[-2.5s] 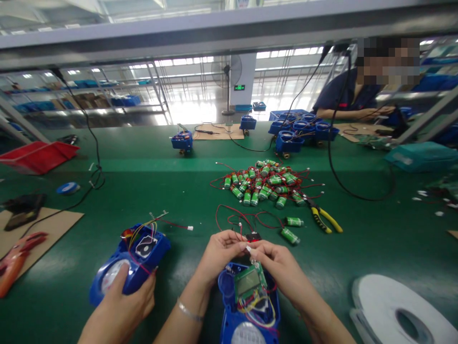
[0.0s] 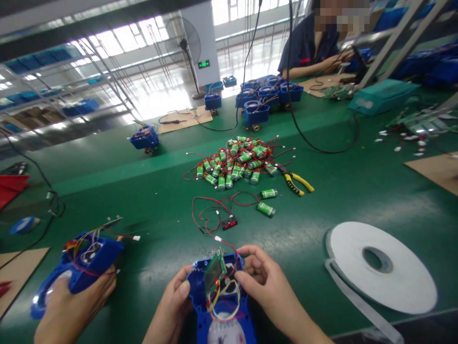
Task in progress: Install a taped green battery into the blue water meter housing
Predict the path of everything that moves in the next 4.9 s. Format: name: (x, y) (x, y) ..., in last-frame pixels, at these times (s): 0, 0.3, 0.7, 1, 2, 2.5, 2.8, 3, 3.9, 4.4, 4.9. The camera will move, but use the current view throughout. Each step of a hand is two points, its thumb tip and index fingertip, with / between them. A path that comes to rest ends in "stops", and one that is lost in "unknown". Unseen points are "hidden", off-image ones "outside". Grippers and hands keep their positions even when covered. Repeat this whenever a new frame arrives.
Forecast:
left hand: (195, 277)/(203, 271) (185, 282)/(190, 265) unknown

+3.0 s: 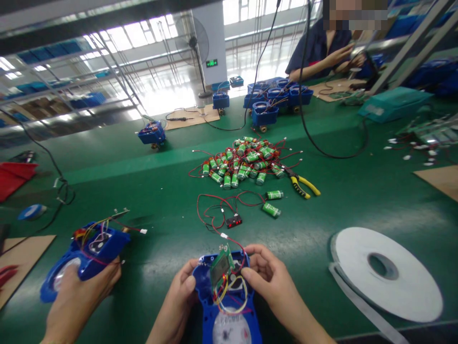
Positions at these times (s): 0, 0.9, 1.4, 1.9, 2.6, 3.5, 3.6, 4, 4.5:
left hand: (97, 279)/(119, 261) (195, 273)/(208, 262) stops

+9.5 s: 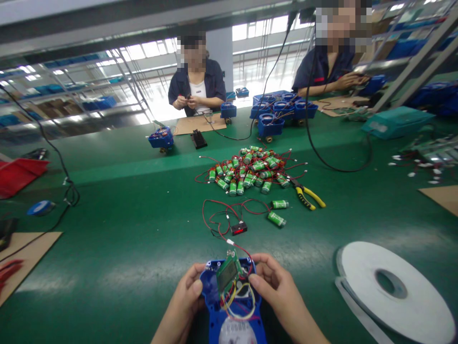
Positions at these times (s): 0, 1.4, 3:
left hand: (202, 278)/(211, 271) (203, 278)/(210, 272) (185, 271)/(201, 259)
right hand: (249, 274)/(248, 264) (248, 273)/(248, 263) (267, 263)/(257, 254)

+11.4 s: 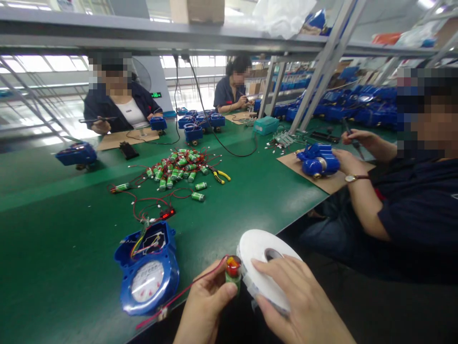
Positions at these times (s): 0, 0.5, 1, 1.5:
green battery with red wire: (233, 272) (231, 271) (234, 272) (237, 287)
left hand: (236, 284)/(229, 260) (232, 283)/(232, 261) (232, 279)/(238, 260) (249, 306)/(231, 282)
right hand: (265, 290)/(252, 264) (261, 290)/(245, 266) (258, 290)/(243, 266) (259, 296)/(241, 268)

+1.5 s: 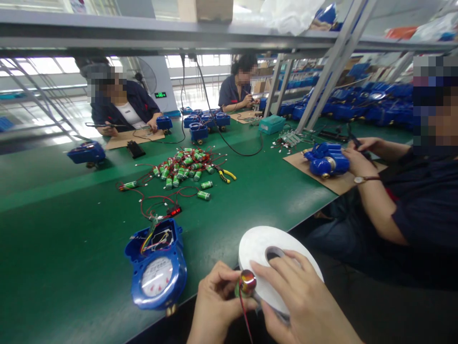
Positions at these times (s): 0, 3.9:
white foam tape roll: (276, 262) (183, 216)
green battery with red wire: (245, 286) (132, 235)
left hand: (257, 305)/(239, 281) (104, 289)/(114, 278)
right hand: (268, 295)/(249, 267) (135, 236)/(135, 229)

